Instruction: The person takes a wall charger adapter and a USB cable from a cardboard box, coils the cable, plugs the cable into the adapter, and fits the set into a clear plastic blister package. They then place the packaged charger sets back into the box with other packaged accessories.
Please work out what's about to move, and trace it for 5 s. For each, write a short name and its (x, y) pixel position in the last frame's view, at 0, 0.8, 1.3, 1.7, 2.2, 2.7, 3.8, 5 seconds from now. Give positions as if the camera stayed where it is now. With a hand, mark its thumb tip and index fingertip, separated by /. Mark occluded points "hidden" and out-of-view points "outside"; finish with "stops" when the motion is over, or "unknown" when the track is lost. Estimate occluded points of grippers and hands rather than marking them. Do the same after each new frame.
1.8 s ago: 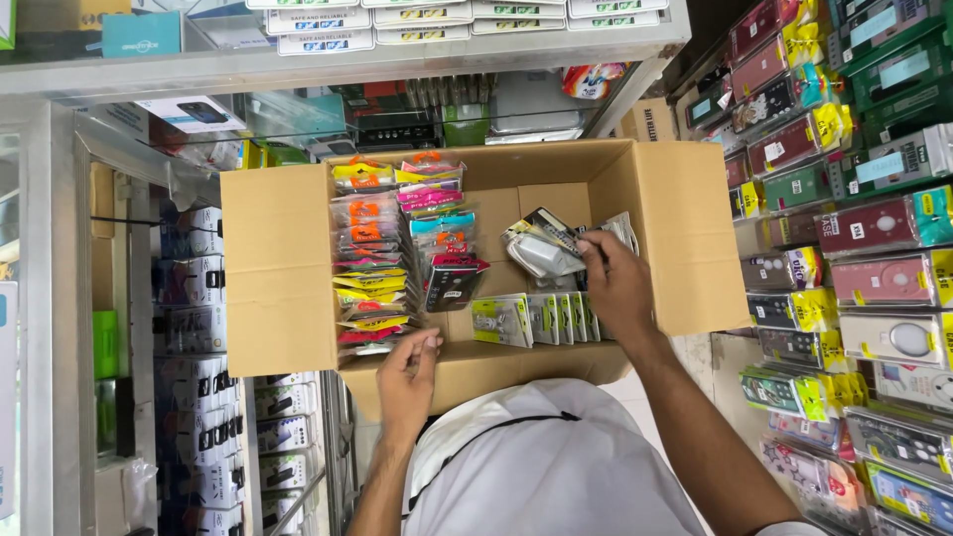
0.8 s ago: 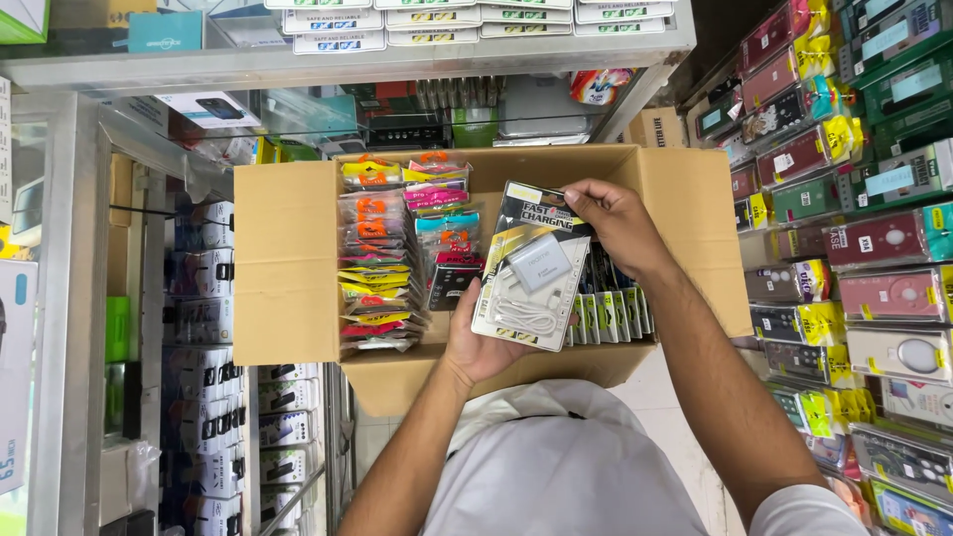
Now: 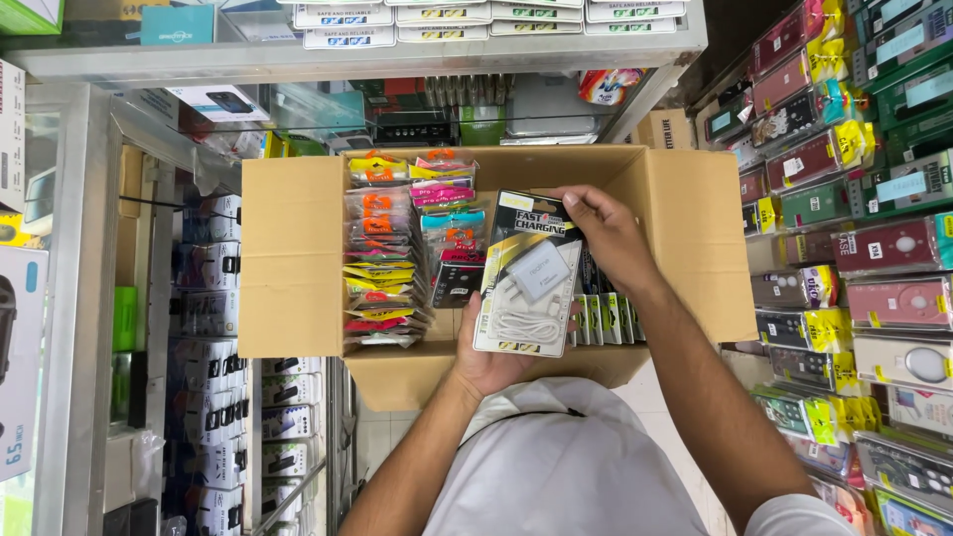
fast charging backing card: (529, 272) (534, 256) (549, 260) (549, 265) (547, 287) (532, 305) (399, 278) (372, 248)
clear blister tray with white cable: (527, 298) (550, 272) (558, 247) (563, 231) (568, 213) (557, 224) (584, 242) (583, 246)
white wall charger adapter: (538, 270) (552, 246) (556, 232) (558, 222) (561, 212) (551, 220) (586, 220) (584, 226)
left hand: (466, 290)/(548, 276) (550, 307)/(532, 258) (580, 326)/(532, 261) (585, 332)/(533, 261) (571, 356)/(526, 286) (555, 372)/(510, 300) (348, 314)/(401, 282) (357, 352)/(397, 333)
right hand: (568, 200)/(553, 196) (558, 275)/(567, 227) (583, 269)/(551, 255) (587, 248)/(543, 243) (601, 238)/(554, 233) (587, 227)/(539, 213) (621, 221)/(582, 201) (617, 225)/(586, 213)

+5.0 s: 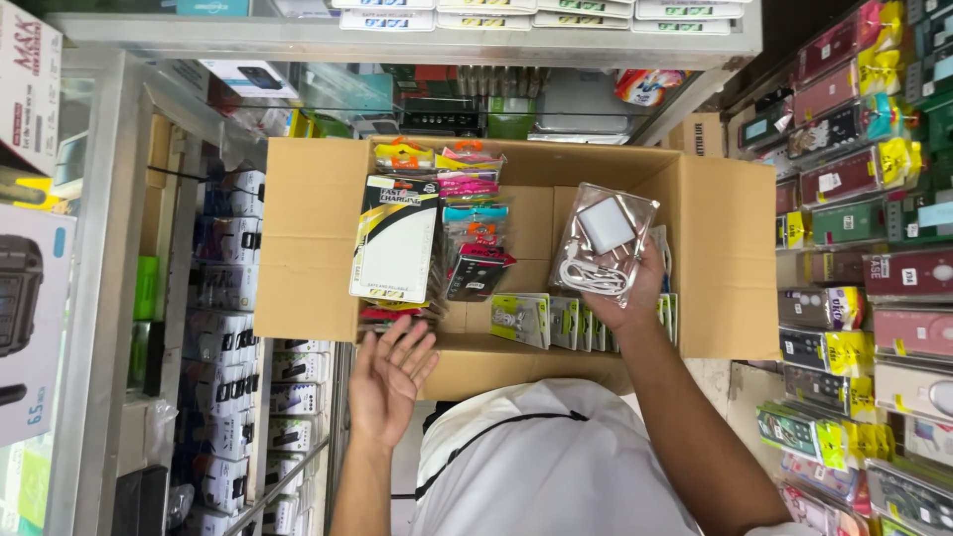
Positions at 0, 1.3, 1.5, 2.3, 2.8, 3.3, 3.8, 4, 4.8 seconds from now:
clear blister tray with white cable: (603, 246) (602, 271) (602, 270) (585, 279) (543, 274) (463, 289) (370, 266) (355, 263) (347, 254)
white wall charger adapter: (606, 225) (593, 249) (592, 249) (578, 254) (538, 250) (443, 258) (327, 280) (318, 298) (345, 304)
left hand: (369, 334)/(410, 319) (584, 304)/(589, 287) (580, 304)/(585, 287) (584, 283)/(567, 234) (545, 282)/(518, 231) (460, 284)/(420, 245) (351, 297)/(304, 278) (337, 315)/(298, 298) (347, 323)/(329, 286)
right hand: (640, 227)/(609, 212) (638, 247)/(587, 237) (639, 244)/(584, 235) (619, 246)/(568, 243) (579, 240)/(541, 234) (488, 237)/(466, 239) (408, 231)/(400, 238) (398, 225)/(392, 237) (397, 220)/(406, 223)

